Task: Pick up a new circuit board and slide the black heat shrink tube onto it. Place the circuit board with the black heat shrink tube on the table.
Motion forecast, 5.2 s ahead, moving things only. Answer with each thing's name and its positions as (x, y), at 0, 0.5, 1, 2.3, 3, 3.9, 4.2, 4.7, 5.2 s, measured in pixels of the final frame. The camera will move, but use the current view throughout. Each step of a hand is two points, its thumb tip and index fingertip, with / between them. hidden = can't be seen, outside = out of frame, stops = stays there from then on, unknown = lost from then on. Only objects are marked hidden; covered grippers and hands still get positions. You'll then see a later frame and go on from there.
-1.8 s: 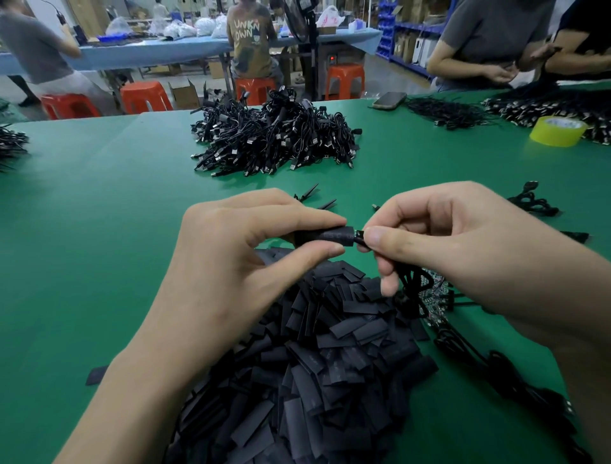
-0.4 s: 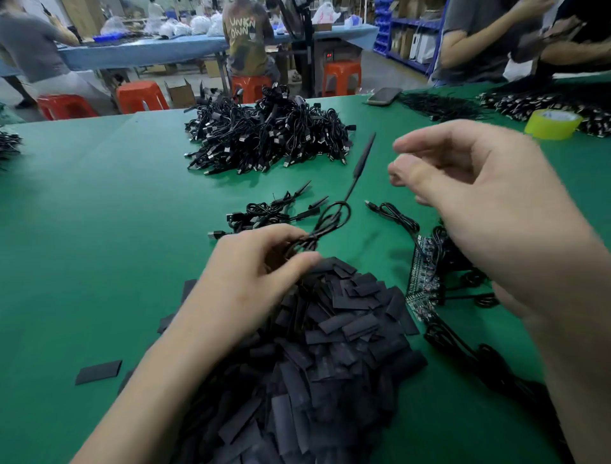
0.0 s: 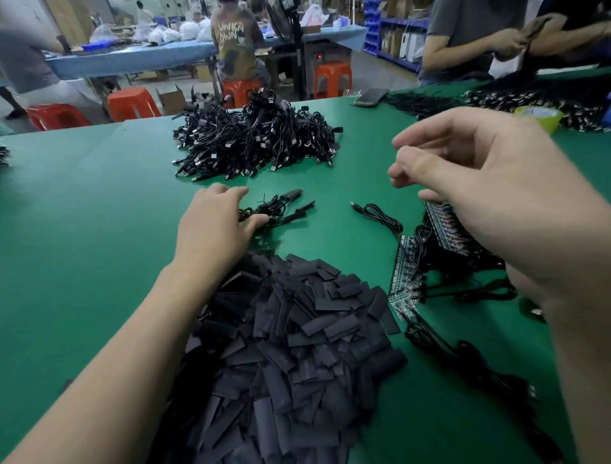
circuit board with black cable: (271, 210) (279, 224) stops
black heat shrink tube: (292, 195) (307, 201) stops
circuit board with black cable: (402, 308) hidden hidden (328, 226) (284, 235) (277, 235) (273, 228) (273, 227) (216, 208)
circuit board with black cable: (411, 301) hidden hidden (345, 233) (297, 239) (286, 236) (281, 230) (278, 233) (366, 199)
left hand: (270, 215)/(247, 191) (442, 339)/(448, 308) (425, 313)/(385, 295) (333, 230)/(336, 228) (289, 235)/(303, 230) (286, 233)/(292, 229) (281, 229)/(290, 227) (279, 235)/(297, 229) (237, 204)/(239, 210)
right hand: (398, 151)/(395, 148) (377, 172)/(372, 176) (365, 197)/(364, 207) (320, 199)/(335, 231) (297, 210)/(307, 242) (284, 208)/(292, 246) (281, 209)/(292, 247) (283, 219)/(291, 251) (365, 173)/(379, 216)

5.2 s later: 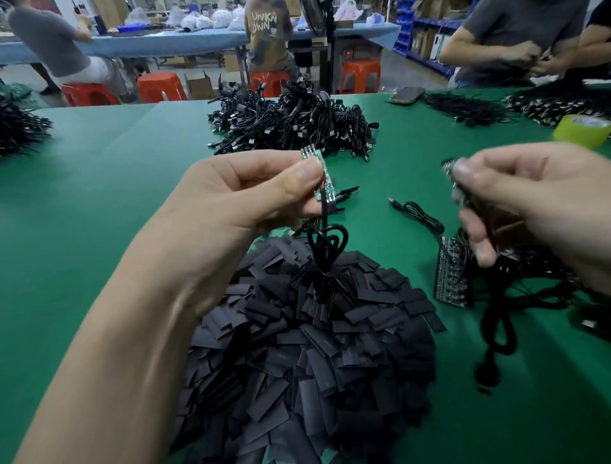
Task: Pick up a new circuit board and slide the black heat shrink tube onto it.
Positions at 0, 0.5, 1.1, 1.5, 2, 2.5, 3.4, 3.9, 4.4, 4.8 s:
circuit board with black cable: (319, 177) (351, 189) (373, 207) (374, 217) (373, 214) (361, 213) (395, 229) (385, 235) (386, 253) (390, 252)
black heat shrink tube: hidden hidden hidden hidden (348, 238) (349, 245) (357, 225) (350, 230) (354, 250) (356, 250)
circuit board with black cable: (458, 184) (420, 284) stops
left hand: (331, 177)/(326, 184) (356, 188)/(349, 186) (358, 291)/(329, 283) (347, 288)/(322, 290) (345, 229)/(350, 251) (341, 249)/(349, 251) (355, 228)/(356, 209) (363, 239)/(357, 219) (364, 266)/(367, 236) (364, 260)/(366, 237)
right hand: (452, 159)/(454, 205) (372, 188)/(340, 220) (377, 210)/(383, 238) (376, 216)/(387, 248) (357, 233)/(370, 242) (357, 240)/(363, 245) (407, 219)/(409, 254) (394, 229)/(397, 260) (388, 245)/(387, 274) (396, 245)/(388, 272)

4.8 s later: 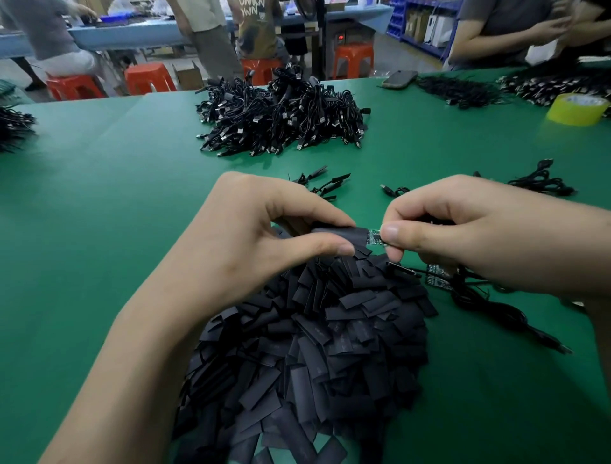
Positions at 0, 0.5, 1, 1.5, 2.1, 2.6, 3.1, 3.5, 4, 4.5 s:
circuit board with black cable: (375, 237) (376, 235) (366, 200) (367, 198) (368, 181) (372, 174) (370, 179) (364, 179) (379, 191) (384, 194)
black heat shrink tube: (342, 236) (346, 232) (332, 201) (334, 197) (335, 184) (345, 175) (342, 181) (335, 180) (342, 158) (350, 152)
left hand: (349, 246)/(352, 223) (362, 244)/(368, 219) (352, 210)/(352, 190) (349, 205)/(351, 193) (348, 193)/(348, 178) (353, 175)/(347, 155) (353, 184)/(350, 160) (346, 182)/(343, 158) (351, 175)/(321, 130) (356, 169)/(336, 132)
right hand: (381, 230)/(374, 257) (371, 217)/(367, 250) (371, 201)/(380, 201) (371, 199)/(370, 200) (383, 182)/(389, 177) (380, 176)/(386, 170) (374, 178)/(377, 178) (375, 179)/(371, 177) (378, 177)/(374, 195) (377, 178)/(371, 192)

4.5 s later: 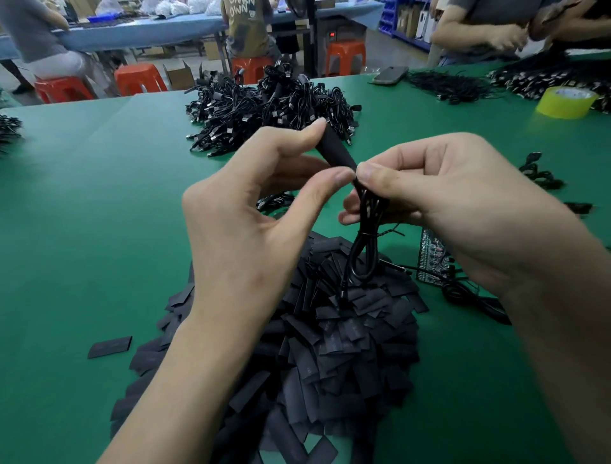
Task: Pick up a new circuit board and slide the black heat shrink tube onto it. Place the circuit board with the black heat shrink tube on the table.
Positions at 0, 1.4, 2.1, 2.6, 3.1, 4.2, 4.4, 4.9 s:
circuit board with black cable: (365, 191) (299, 195) (299, 195) hidden hidden hidden hidden hidden
black heat shrink tube: (334, 149) (333, 179) (333, 179) hidden hidden hidden hidden hidden
circuit board with black cable: (396, 267) (396, 267) (384, 252) (353, 202) (406, 164) (362, 204) (360, 205) (369, 199)
black heat shrink tube: hidden hidden hidden (344, 228) (323, 200) (336, 209) (335, 209) (340, 203)
left hand: (338, 166)/(317, 129) (339, 230)/(337, 219) (350, 287)/(337, 285) (336, 225)/(341, 223) (334, 212)/(335, 191) (338, 221)/(344, 200) (344, 221)/(349, 204) (349, 209)/(347, 186)
right hand: (361, 175)/(356, 189) (406, 258)/(408, 255) (382, 265)/(397, 258) (348, 220)/(348, 253) (378, 142)/(348, 213) (349, 179)/(369, 216) (352, 177)/(369, 212) (361, 179)/(381, 215)

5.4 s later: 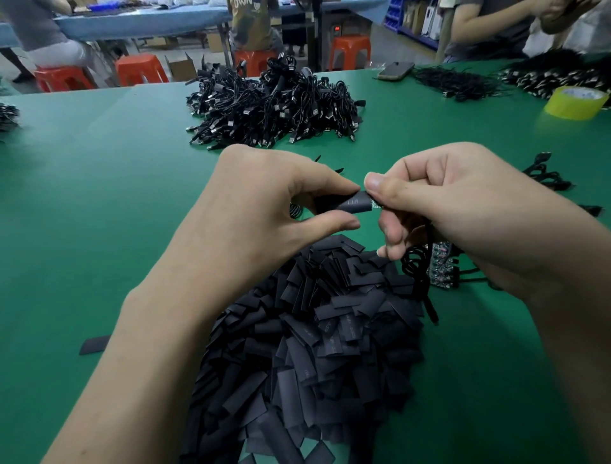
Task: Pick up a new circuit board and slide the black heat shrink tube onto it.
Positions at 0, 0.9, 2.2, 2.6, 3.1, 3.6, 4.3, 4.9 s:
circuit board with black cable: (376, 204) (366, 194) (372, 194) (373, 194) (369, 196) (375, 196) (376, 199) (365, 204)
black heat shrink tube: (346, 203) (331, 195) (340, 192) (341, 191) (339, 196) (344, 196) (351, 195) (338, 200)
left hand: (357, 215)/(357, 187) (342, 203)/(343, 180) (351, 197)/(355, 178) (354, 193)/(354, 177) (355, 198)/(351, 180) (361, 195)/(357, 180) (375, 205)/(367, 198) (355, 206)/(359, 209)
right hand: (365, 179)/(381, 213) (375, 191)/(374, 219) (370, 190)/(369, 215) (373, 191)/(373, 213) (371, 187)/(369, 213) (375, 186)/(377, 208) (375, 189)/(379, 217) (357, 195)/(356, 205)

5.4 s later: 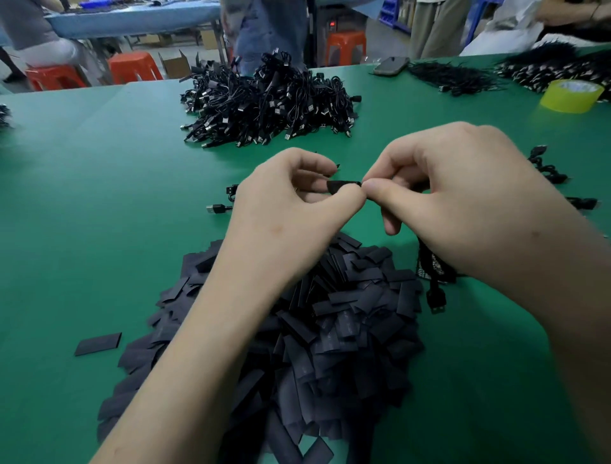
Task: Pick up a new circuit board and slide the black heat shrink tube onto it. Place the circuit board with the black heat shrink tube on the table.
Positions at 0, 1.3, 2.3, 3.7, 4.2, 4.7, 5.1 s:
circuit board with black cable: (367, 189) (390, 188) (311, 189) (297, 186) stops
black heat shrink tube: (344, 186) (360, 188) (361, 164) (312, 168) stops
circuit board strip with cables: hidden hidden (492, 204) hidden hidden (365, 323) (318, 273)
left hand: (358, 185)/(343, 171) (334, 204)/(343, 179) (306, 200)/(302, 210) (500, 173)/(500, 193) unknown
right hand: (362, 181)/(365, 206) (396, 179)/(368, 190) (447, 111)/(446, 110) (509, 144)/(479, 137) unknown

